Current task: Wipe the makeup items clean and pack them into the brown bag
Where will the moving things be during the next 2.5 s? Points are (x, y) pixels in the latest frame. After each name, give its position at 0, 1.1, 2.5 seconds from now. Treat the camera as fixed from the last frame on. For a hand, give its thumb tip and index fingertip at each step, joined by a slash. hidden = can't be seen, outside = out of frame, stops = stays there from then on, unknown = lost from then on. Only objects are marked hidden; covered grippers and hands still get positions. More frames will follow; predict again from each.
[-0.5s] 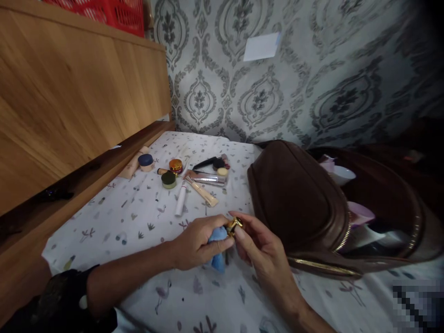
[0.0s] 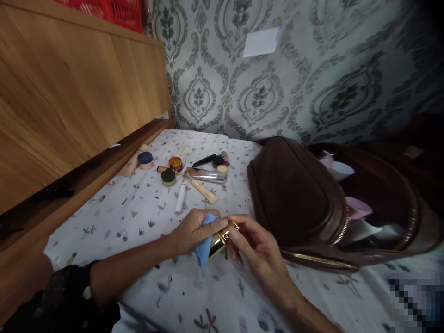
blue cloth: (205, 244) (203, 236) (206, 229)
shiny gold cosmetic tube: (221, 238) (232, 215) (239, 213)
left hand: (230, 218)/(213, 232) (224, 215)/(213, 222) (223, 215)/(218, 208)
right hand: (227, 227)/(222, 223) (244, 212)/(242, 214) (268, 217)/(260, 212)

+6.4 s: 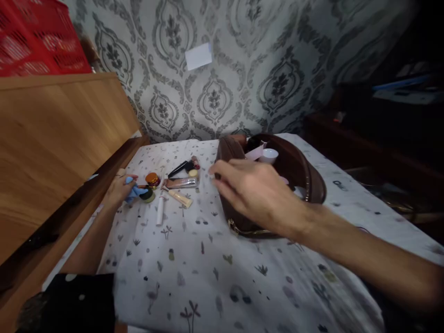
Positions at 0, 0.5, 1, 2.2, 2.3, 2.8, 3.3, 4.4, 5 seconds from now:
blue cloth: (135, 191) (136, 198) (171, 231) (186, 225) (183, 227) (182, 224) (182, 224) (190, 228) (206, 234)
small dark bottle with gold cap: (144, 187) (159, 193) (181, 201) (199, 220) (199, 214) (198, 217) (193, 214) (196, 210) (213, 211)
left hand: (136, 179)/(137, 178) (138, 192)/(140, 190) (181, 208)/(178, 201) (194, 205)/(196, 205) (193, 210)/(196, 205) (192, 208)/(192, 207) (193, 208)/(190, 208) (195, 206)/(197, 201) (216, 217)/(224, 206)
right hand: (217, 180)/(218, 183) (185, 231)/(181, 234) (191, 216)/(185, 205) (198, 226)/(200, 220) (198, 223)/(202, 221) (198, 222)/(203, 224) (195, 218)/(203, 231) (200, 223)/(199, 221) (228, 214)/(219, 198)

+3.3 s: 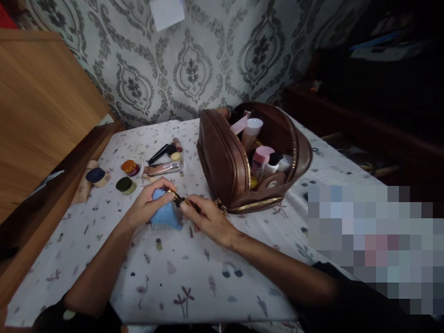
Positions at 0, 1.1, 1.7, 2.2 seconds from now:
blue cloth: (166, 212) (174, 215) (190, 219) (233, 207)
small dark bottle with gold cap: (178, 200) (185, 192) (215, 187) (310, 170)
left hand: (175, 193)/(174, 194) (177, 190)/(181, 185) (200, 198)/(208, 185) (252, 201)/(261, 172)
right hand: (179, 204)/(189, 215) (182, 208)/(184, 205) (211, 192)/(200, 176) (313, 178)/(295, 173)

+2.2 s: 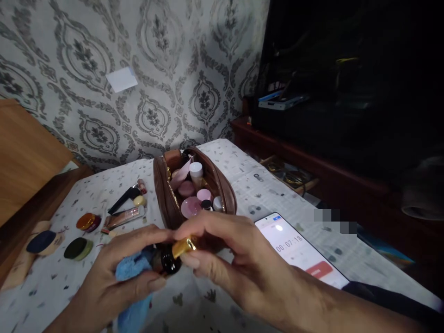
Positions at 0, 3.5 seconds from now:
blue cloth: (134, 291) (151, 231)
left hand: (162, 273)/(172, 236) (153, 249)/(178, 228)
right hand: (182, 257)/(174, 250) (190, 216)/(192, 231)

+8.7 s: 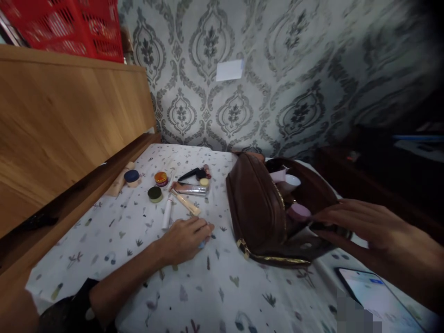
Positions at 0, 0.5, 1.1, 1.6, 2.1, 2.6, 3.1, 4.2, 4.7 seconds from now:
blue cloth: (203, 244) (185, 194) (188, 195) (178, 190) (167, 184) (165, 200) (182, 223) (180, 239) (185, 234)
white cosmetic tube with pink end: (167, 214) (167, 214) (167, 214) (167, 214) (167, 214) (167, 214) (188, 226) (189, 234) (198, 233)
left hand: (205, 235)/(212, 229) (186, 192)/(189, 190) (187, 195)/(194, 186) (187, 195)/(194, 188) (171, 174)/(174, 170) (172, 200)/(170, 197) (192, 207)/(192, 201) (201, 212)/(190, 230) (203, 211)/(196, 220)
right hand: (315, 217)/(306, 213) (304, 259)/(283, 246) (202, 232)/(197, 224) (202, 233)/(198, 226) (205, 230)/(201, 225) (203, 229)/(201, 225) (196, 236)/(192, 227) (197, 252)/(193, 247) (204, 242)/(197, 242)

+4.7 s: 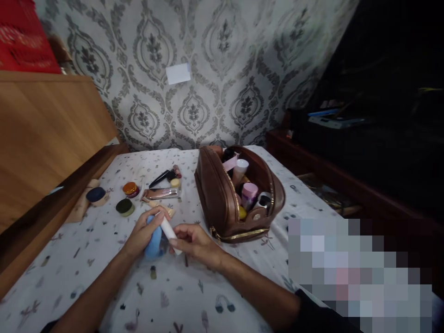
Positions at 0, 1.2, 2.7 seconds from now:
white cosmetic tube with pink end: (170, 234) (179, 230) (187, 232)
left hand: (166, 211)/(165, 222) (165, 213)/(169, 221) (170, 207)/(168, 210)
right hand: (168, 241)/(167, 243) (165, 233)/(172, 229) (180, 237)/(183, 231)

